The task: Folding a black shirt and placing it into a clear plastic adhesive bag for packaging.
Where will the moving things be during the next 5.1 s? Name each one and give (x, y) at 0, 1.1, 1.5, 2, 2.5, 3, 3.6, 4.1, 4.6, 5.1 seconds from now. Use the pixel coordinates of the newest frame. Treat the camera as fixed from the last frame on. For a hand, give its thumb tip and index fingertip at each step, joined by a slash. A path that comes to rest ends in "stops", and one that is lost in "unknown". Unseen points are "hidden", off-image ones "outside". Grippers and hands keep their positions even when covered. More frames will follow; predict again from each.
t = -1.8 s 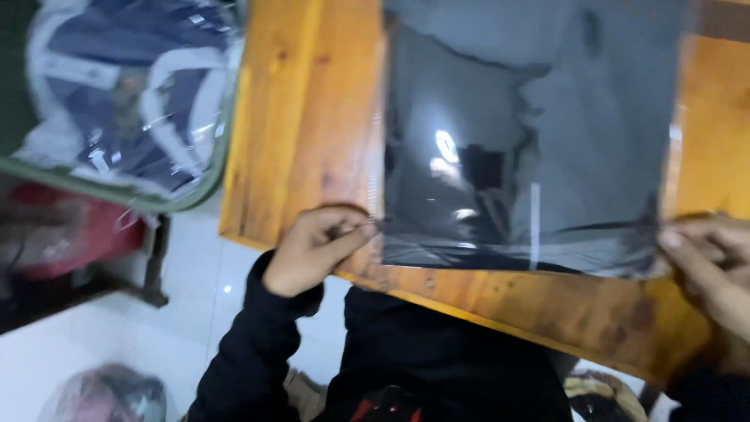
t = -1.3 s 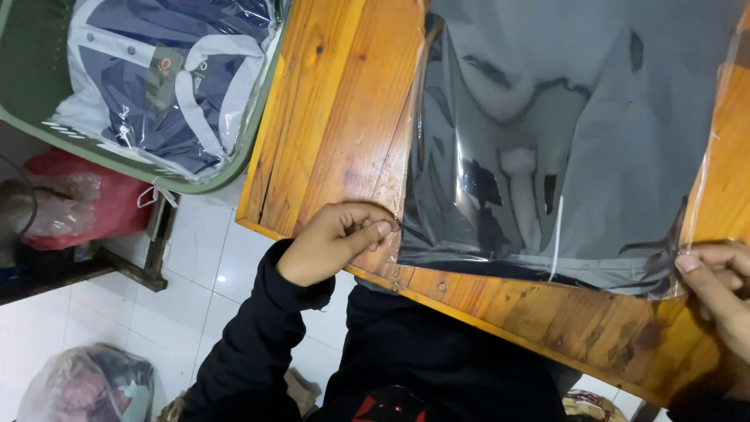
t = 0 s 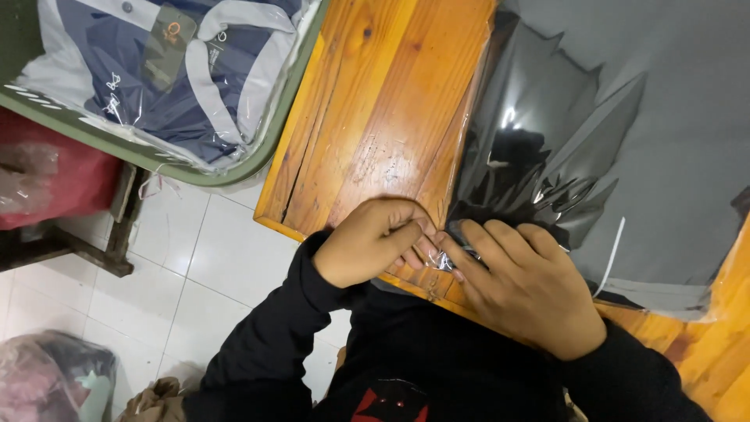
black shirt in clear plastic bag: (627, 135) (631, 233) outside (685, 239) (659, 199) (655, 184) (651, 185) (652, 185) (673, 210) (638, 189)
left hand: (424, 227)/(434, 243) (470, 279)/(485, 253) (571, 249)/(464, 61) (654, 178)/(682, 54) (641, 168)/(653, 43) (642, 160)/(646, 41) (639, 161)/(642, 43) (638, 157)/(637, 46) (685, 146)/(710, 25) (693, 145)/(723, 58)
right hand: (458, 270)/(442, 236) (658, 360)/(674, 327) outside (739, 191)/outside (694, 163)/outside (687, 157)/(747, 89) (681, 156)/(737, 91) (684, 156)/(728, 92) outside (705, 110)/(731, 49)

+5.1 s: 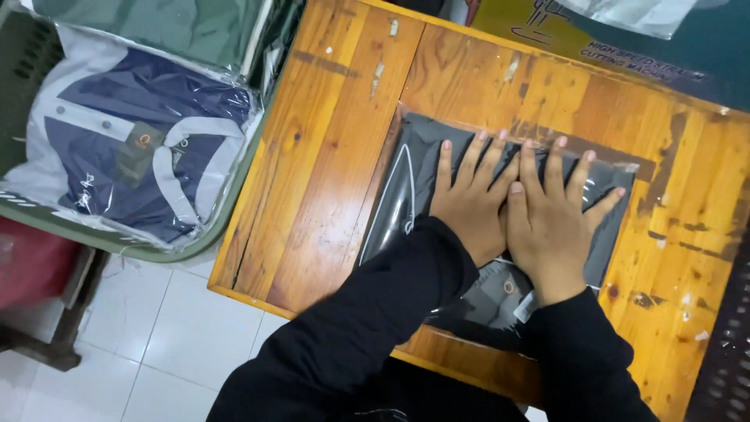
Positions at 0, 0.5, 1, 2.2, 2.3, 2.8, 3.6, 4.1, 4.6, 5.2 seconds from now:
black shirt in clear plastic bag: (498, 232) (498, 228) (495, 231) (503, 236) (503, 236) (509, 236) (259, 208) (151, 133) (101, 136) (122, 132)
left hand: (524, 199)/(525, 143) (524, 197)/(523, 145) (525, 199)/(521, 145) (491, 222)/(494, 157) (486, 272)/(485, 202) (410, 256)/(375, 197) (133, 197)/(118, 158) (66, 130)/(36, 102) (147, 204)/(122, 197) (202, 244)/(199, 228)
right hand: (519, 177)/(530, 137) (513, 173)/(528, 136) (513, 174)/(526, 138) (589, 224)/(584, 170) (592, 265)/(618, 210) (579, 292)/(610, 252) (348, 251)/(353, 193) (182, 186)/(170, 148) (183, 244)/(167, 226) (254, 256)/(227, 228)

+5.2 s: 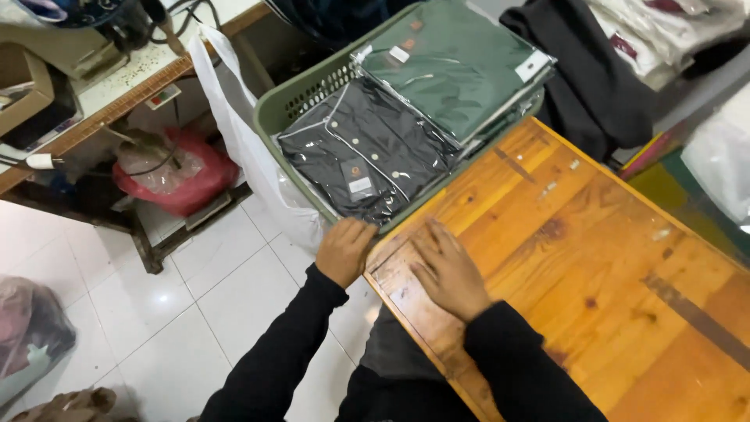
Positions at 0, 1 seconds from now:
left hand: (371, 239)/(374, 228) (451, 182)/(448, 167)
right hand: (413, 265)/(410, 237) outside

